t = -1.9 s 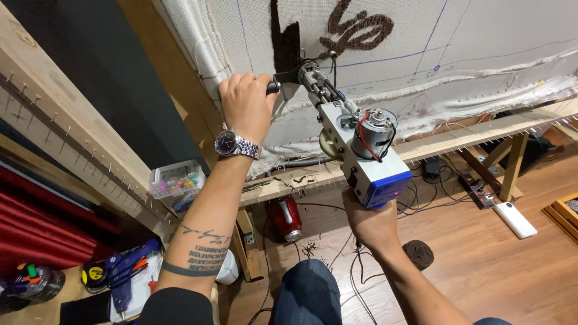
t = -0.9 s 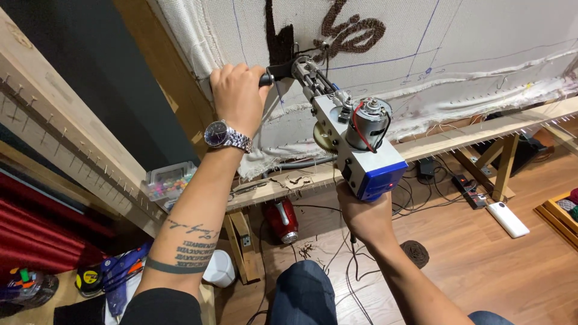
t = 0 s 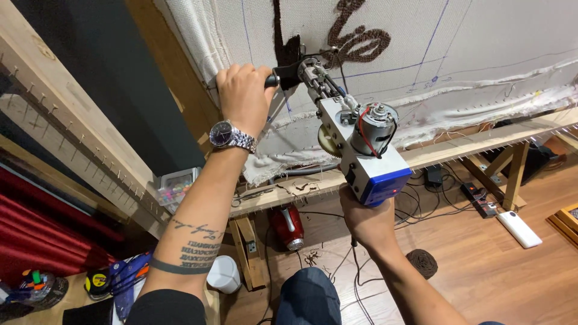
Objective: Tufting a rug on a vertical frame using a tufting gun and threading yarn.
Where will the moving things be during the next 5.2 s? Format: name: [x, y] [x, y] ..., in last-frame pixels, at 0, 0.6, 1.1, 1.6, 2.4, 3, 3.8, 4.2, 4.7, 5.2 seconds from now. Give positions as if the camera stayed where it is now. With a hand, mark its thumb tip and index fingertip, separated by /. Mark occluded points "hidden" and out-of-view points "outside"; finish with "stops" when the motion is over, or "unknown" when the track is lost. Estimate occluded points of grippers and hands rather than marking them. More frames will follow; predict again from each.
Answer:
tufting gun: [359, 140] [361, 135] [360, 134] [360, 125] [362, 122] [372, 137] [367, 206] [329, 230] [308, 249] [338, 251]
strand of dark brown yarn: hidden hidden hidden hidden hidden hidden hidden [353, 182] [357, 196] [447, 222]
left hand: [271, 88]/[269, 76] [269, 81]/[267, 69] [269, 80]/[267, 67] [274, 73]/[266, 59] [269, 71]/[265, 57] [276, 85]/[272, 79] [311, 191]/[307, 201] [276, 233]/[274, 235] [270, 254]/[265, 251] [311, 244]/[310, 241]
right hand: [337, 190]/[340, 186] [343, 186]/[338, 172] [340, 184]/[335, 177] [348, 177]/[343, 161] [351, 179]/[347, 164] [346, 186]/[357, 189] [388, 259]/[386, 236] [357, 292]/[344, 259] [354, 206]/[355, 201] [455, 233]/[459, 238]

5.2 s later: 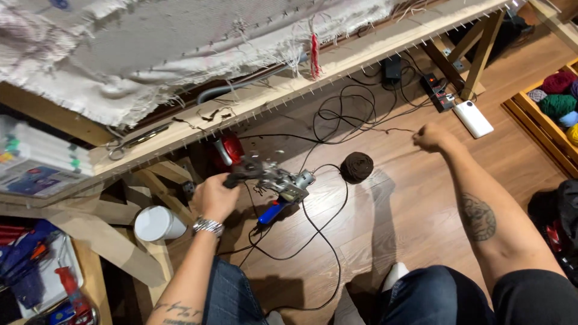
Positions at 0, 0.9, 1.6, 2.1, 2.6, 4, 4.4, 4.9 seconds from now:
tufting gun: [278, 184] [327, 173] [326, 175] [324, 175] [331, 179] stops
ball of dark brown yarn: [357, 167] [357, 167] [355, 166] [371, 162] [379, 165] stops
strand of dark brown yarn: [402, 131] [422, 145] hidden hidden [399, 131] [407, 137] [432, 159] [460, 112]
left hand: [238, 189]/[236, 184] [312, 179]/[308, 181] [312, 180]/[305, 174] [315, 181]/[310, 169] [372, 162]/[366, 140] [345, 129]/[339, 136] [290, 138]/[280, 143] [314, 121]/[308, 132]
right hand: [410, 140]/[414, 145] [446, 126]/[445, 122] [353, 170]/[360, 161] [369, 172]/[380, 158] [395, 128]/[387, 124] [459, 147]/[458, 150] [472, 164]/[470, 174] outside/[566, 42]

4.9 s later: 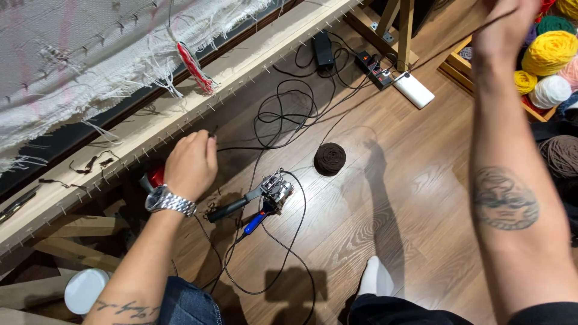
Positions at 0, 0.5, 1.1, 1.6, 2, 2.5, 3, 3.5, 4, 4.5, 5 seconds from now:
strand of dark brown yarn: [361, 101] [378, 135] [306, 119] [335, 128] [338, 137] [268, 141] [280, 151] [273, 150] [285, 159] [286, 150] [294, 142]
left hand: [212, 141]/[212, 155] [218, 141]/[216, 150] [289, 104]/[291, 118] [261, 144]/[262, 138] [232, 141]/[234, 139] [267, 143]/[267, 135] [267, 147]/[268, 140] [267, 149]/[269, 142] [255, 155]/[256, 152] [270, 148]/[268, 144] [297, 145]/[290, 148]
right hand: outside [546, 51]/[543, 41] [325, 138]/[318, 102] [401, 109]/[401, 118] [463, 129]/[463, 136] [271, 151]/[262, 138] [298, 155]/[290, 142] [275, 153]/[272, 145] [291, 160]/[287, 155] [288, 152]/[285, 148] [295, 147]/[294, 138]

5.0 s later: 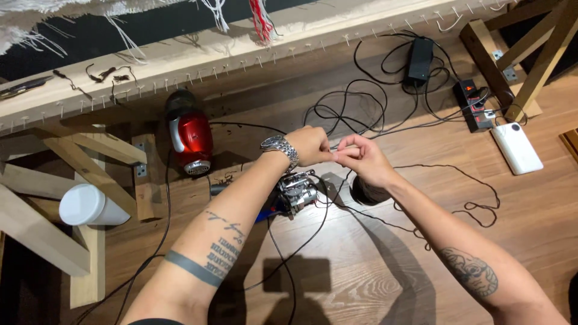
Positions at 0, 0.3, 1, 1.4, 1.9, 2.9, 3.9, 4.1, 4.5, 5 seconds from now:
strand of dark brown yarn: [334, 153] [331, 158] [330, 160] [326, 164] [319, 178] [307, 175] [323, 159] [317, 146] [342, 95] [358, 87]
wire threader with red and white tassel: [261, 20] [261, 20] [261, 20] [261, 20] [261, 20] [261, 20] [261, 20] [261, 20] [265, 79] [269, 136]
left hand: [336, 159]/[327, 158] [331, 158]/[324, 162] [330, 158]/[324, 166] [323, 162]/[322, 163] [304, 159]/[302, 152] [294, 159]/[294, 157] [204, 97]/[199, 111] [216, 40]/[202, 51] outside outside
right hand: [333, 160]/[336, 149] [330, 165]/[336, 153] [329, 163]/[327, 159] [328, 166]/[327, 164] [321, 181]/[320, 176] [309, 181]/[309, 164] [325, 127]/[332, 125] [315, 121]/[323, 111] [345, 58]/[359, 43] [364, 61]/[374, 43]

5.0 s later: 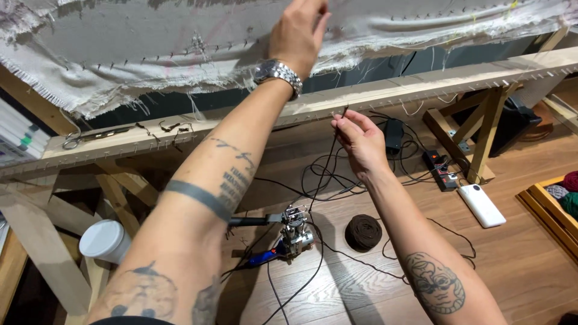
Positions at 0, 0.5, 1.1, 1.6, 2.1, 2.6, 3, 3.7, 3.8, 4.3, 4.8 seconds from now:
strand of dark brown yarn: [337, 137] [323, 183] [307, 214] [302, 212] [299, 212] [299, 212] [299, 213] [304, 213] [307, 213] [323, 211] [323, 209]
wire threader with red and white tassel: [274, 178] [274, 214] [275, 211] [273, 215] [274, 215] [275, 216] [276, 211] [284, 206] [289, 203] [313, 198] [316, 200]
left hand: [328, 18]/[327, 19] [272, 208]/[271, 207] [273, 215]/[271, 214] [272, 215]/[272, 213] [274, 213]/[274, 212] [277, 217]/[276, 212] [276, 219]/[277, 211] [285, 208]/[285, 204] [289, 205]/[290, 201] [307, 207]/[309, 206] [309, 208]/[312, 207]
right hand: [339, 122]/[345, 113] [324, 160]/[332, 155] [311, 212]/[309, 209] [303, 211]/[300, 207] [301, 213]/[298, 208] [297, 212]/[296, 207] [297, 212]/[296, 209] [306, 208]/[304, 207] [309, 206]/[308, 206] [327, 197]/[325, 196] [326, 204]/[325, 200]

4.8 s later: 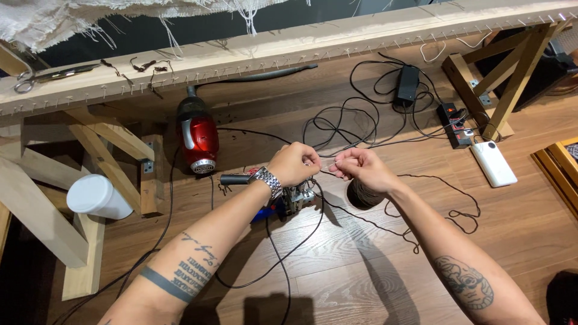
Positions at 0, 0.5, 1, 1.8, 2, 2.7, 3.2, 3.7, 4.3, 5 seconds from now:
strand of dark brown yarn: [332, 170] [328, 168] [331, 168] [315, 164] [312, 163] [306, 168] stops
wire threader with red and white tassel: [326, 160] [326, 160] [324, 163] [311, 158] [307, 158] [270, 180] [263, 179] [257, 180] [252, 179] [210, 177]
left hand: [318, 169]/[321, 167] [320, 170]/[322, 167] [327, 174]/[331, 159] [311, 158]/[308, 160] [308, 157]/[306, 160] [282, 180]/[282, 174] [274, 175]/[276, 175] [264, 176]/[264, 176] [260, 176]/[258, 175] [216, 169]/[222, 170]
right hand: [337, 164]/[334, 159] [334, 167]/[325, 161] [335, 167]/[330, 157] [320, 166]/[320, 157] [317, 168]/[317, 158] [309, 169]/[306, 158] [306, 177]/[301, 159] [302, 176]/[299, 167] [298, 180]/[296, 169] [308, 170]/[305, 163]

